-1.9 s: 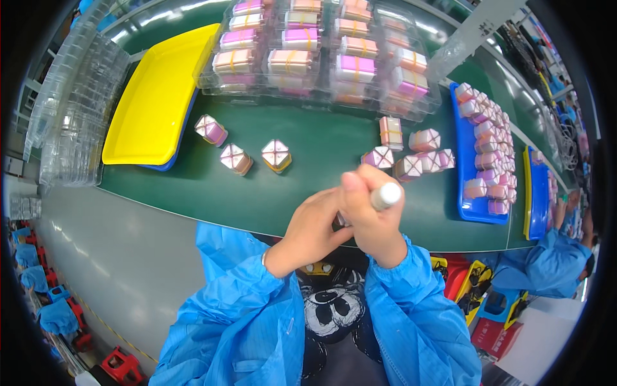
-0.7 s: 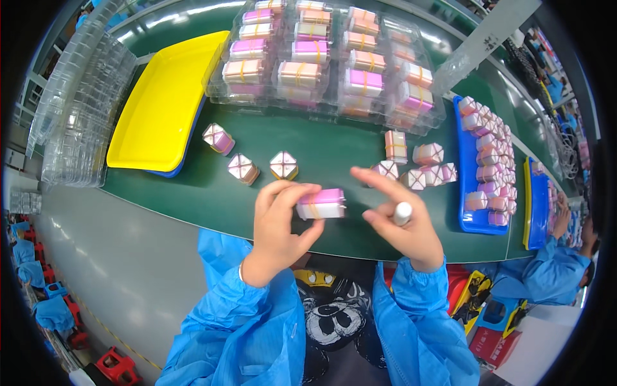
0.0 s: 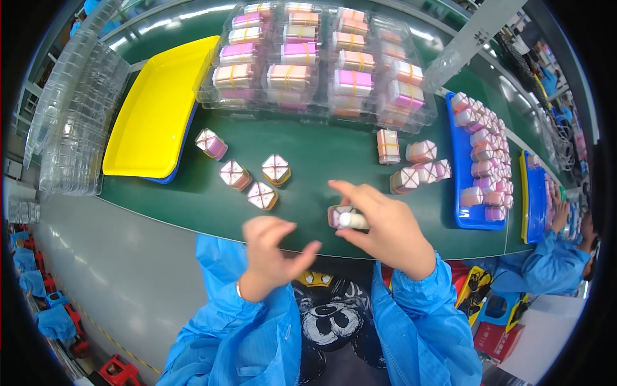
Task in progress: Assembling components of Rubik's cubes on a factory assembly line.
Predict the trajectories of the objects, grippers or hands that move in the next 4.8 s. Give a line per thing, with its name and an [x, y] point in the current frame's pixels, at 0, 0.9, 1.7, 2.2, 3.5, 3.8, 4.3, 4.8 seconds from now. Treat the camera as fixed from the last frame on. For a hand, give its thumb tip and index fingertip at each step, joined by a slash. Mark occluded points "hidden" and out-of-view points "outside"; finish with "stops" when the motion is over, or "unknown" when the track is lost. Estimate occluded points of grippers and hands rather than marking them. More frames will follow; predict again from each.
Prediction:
white-tipped hand tool: [353, 221] [440, 209] [379, 214] [380, 222] [423, 201] [371, 206] [409, 210] [413, 189]
pink and white banded cube: [338, 216] [347, 214] [346, 219] [346, 218] [340, 214] [332, 225] [322, 208] [300, 186]
left hand: [312, 241]/[287, 212] [347, 231]/[343, 198] [365, 222]/[357, 206] [364, 223]/[355, 207] [355, 229]/[340, 191] [290, 193]/[334, 189] [322, 221]/[314, 187] [314, 208]/[290, 176]
right hand: [345, 233]/[336, 181] [460, 187]/[432, 196] [353, 206]/[363, 217] [346, 201]/[357, 218] [404, 185]/[394, 190] [338, 216]/[337, 200] [381, 210]/[378, 177] [404, 197]/[409, 172]

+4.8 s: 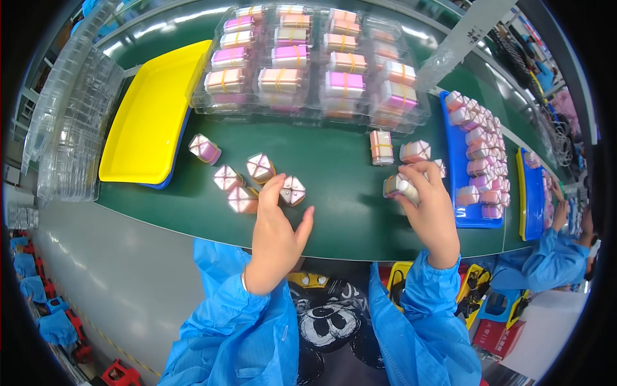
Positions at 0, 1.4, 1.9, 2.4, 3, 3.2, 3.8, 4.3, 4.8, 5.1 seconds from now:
white-tipped hand tool: [407, 189] [436, 209] [408, 215] [402, 218] [397, 224] [402, 218] [464, 209] [398, 222] [395, 229] [399, 226]
pink and white banded cube: [395, 186] [370, 219] [369, 220] [367, 221] [366, 223] [366, 222] [363, 222] [340, 239] [339, 249] [341, 244]
left hand: [307, 211]/[282, 180] [382, 232]/[376, 189] [382, 228]/[372, 197] [383, 227]/[372, 200] [379, 227]/[373, 202] [379, 227]/[373, 203] [382, 237]/[368, 207] [301, 190]/[355, 219] [336, 201]/[360, 244] [326, 191]/[361, 231]
right hand: [398, 198]/[402, 173] [455, 187]/[432, 202] [389, 197]/[386, 211] [383, 192]/[381, 209] [379, 192]/[380, 216] [381, 191]/[382, 216] [478, 180]/[466, 195] [361, 228]/[354, 212] [359, 249]/[355, 230] [359, 247]/[358, 227]

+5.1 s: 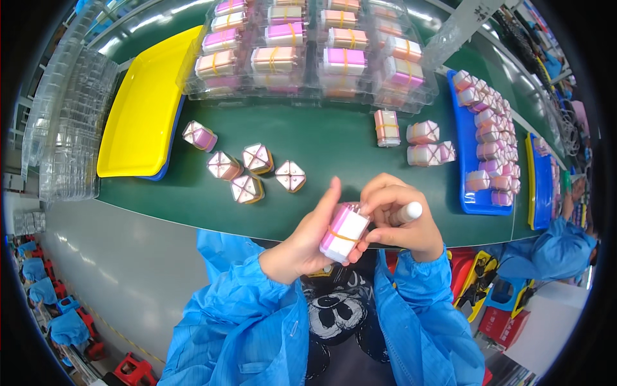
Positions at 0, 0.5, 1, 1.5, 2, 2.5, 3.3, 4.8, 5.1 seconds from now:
white-tipped hand tool: [407, 213] [398, 194] [388, 132] [405, 203] [398, 209] [459, 206] [405, 208] [461, 190] [380, 184]
pink and white banded cube: [290, 176] [290, 176] [270, 168] [257, 167] stops
pink and white banded cube: [344, 233] [341, 203] [313, 186] [297, 181] stops
peach and white banded cube: [387, 127] [387, 127] [387, 123] [374, 182] [367, 205] [368, 204] [366, 207] [360, 213] [350, 212]
left hand: [328, 175]/[366, 217] [344, 223]/[326, 169] [315, 203]/[293, 173] [320, 219]/[287, 176] [373, 218]/[371, 179] [374, 221]/[372, 188] [375, 218]/[372, 188] [357, 212]/[367, 184] [318, 184]/[351, 174]
right hand: [364, 235]/[362, 214] [359, 214]/[349, 182] [380, 138]/[396, 118] [377, 207]/[373, 166] [374, 225]/[373, 189] [465, 198]/[445, 198] [386, 186]/[387, 202] [469, 160]/[447, 172] [355, 192]/[352, 188]

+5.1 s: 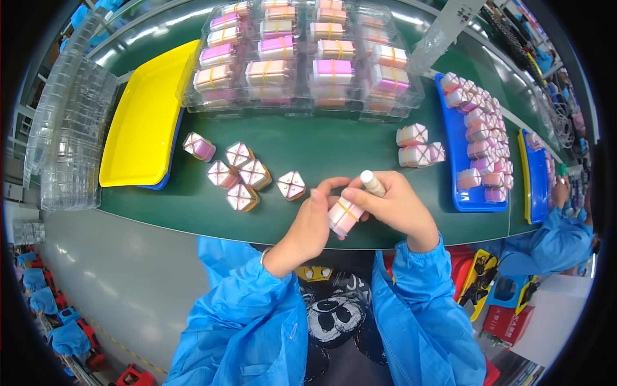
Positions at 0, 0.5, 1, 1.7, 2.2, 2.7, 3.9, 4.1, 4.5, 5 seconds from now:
white-tipped hand tool: [373, 186] [353, 192] [430, 160] [452, 209] [428, 216] [422, 227] [414, 228] [412, 225] [411, 222] [424, 195]
peach and white banded cube: [345, 214] [330, 180] [336, 180] stops
pink and white banded cube: [415, 155] [415, 155] [412, 159] [377, 217] [375, 219] [379, 224] [377, 226] [375, 226] [375, 226] [366, 237]
left hand: [312, 188]/[346, 179] [331, 235]/[325, 232] [373, 242]/[373, 226] [373, 230]/[370, 205] [381, 231]/[376, 198] [390, 233]/[388, 211] [394, 233]/[387, 213] [391, 234]/[385, 212] [389, 230]/[384, 216] [344, 193]/[380, 214]
right hand: [348, 195]/[346, 191] [348, 198]/[331, 165] [411, 170]/[429, 149] [464, 186]/[444, 187] [437, 195]/[420, 207] [411, 222]/[404, 229] [396, 205]/[394, 227] [391, 201]/[391, 224] [386, 195]/[392, 222] [398, 199]/[397, 199]

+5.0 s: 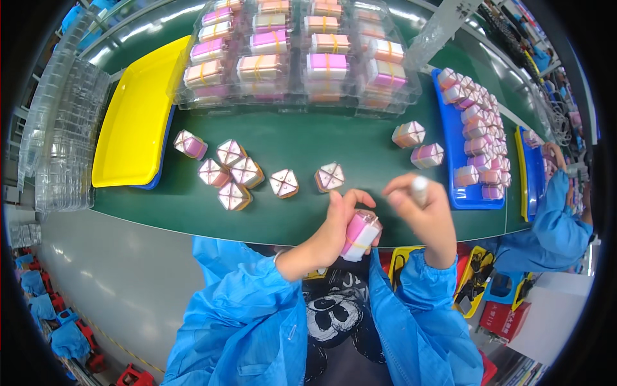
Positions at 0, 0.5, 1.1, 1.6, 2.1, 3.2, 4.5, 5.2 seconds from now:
white-tipped hand tool: [419, 192] [424, 207] [424, 179] [451, 193] [391, 231] [400, 242] [397, 240] [375, 225]
pink and white banded cube: [360, 235] [375, 213] [362, 188] stops
peach and white banded cube: [409, 134] [409, 134] [409, 134] [405, 195] [358, 228] [357, 230] [352, 232] [336, 244]
left hand: [336, 192]/[374, 211] [345, 232]/[343, 215] [359, 243]/[357, 237] [371, 248]/[368, 226] [350, 243]/[354, 212] [363, 242]/[366, 212] [365, 240]/[364, 211] [284, 212]/[335, 201]
right hand: [392, 197]/[391, 196] [391, 226]/[385, 203] [403, 177]/[393, 151] [418, 204]/[423, 183] [366, 242]/[361, 213] [370, 240]/[372, 241] [368, 222]/[373, 236] [344, 233]/[347, 215]

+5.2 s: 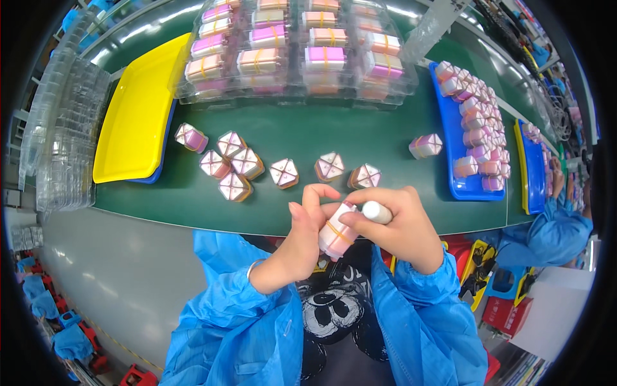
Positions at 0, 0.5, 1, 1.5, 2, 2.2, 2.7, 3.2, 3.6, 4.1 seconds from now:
white-tipped hand tool: [377, 213] [373, 233] [437, 145] [379, 230] [406, 218] [395, 231] [394, 230] [390, 227] [459, 200] [388, 209]
peach and white banded cube: [339, 231] [346, 193] [328, 177] stops
pink and white banded cube: [425, 146] [425, 146] [421, 151] [358, 214] [354, 222] [350, 223] [349, 223] [347, 223] [353, 216] [350, 225]
left hand: [287, 199]/[337, 191] [339, 215]/[332, 189] [331, 200]/[308, 174] [350, 233]/[351, 199] [351, 233]/[352, 205] [351, 234]/[353, 204] [350, 234]/[352, 204] [351, 233]/[351, 205] [353, 231]/[350, 201] [331, 207]/[350, 207]
right hand: [347, 221]/[349, 204] [367, 223]/[344, 204] [421, 152]/[433, 127] [364, 235]/[359, 184] [404, 211]/[392, 216] [367, 229]/[368, 230] [360, 220]/[364, 229] [355, 210]/[363, 223] [467, 177]/[459, 191] [358, 220]/[356, 203]

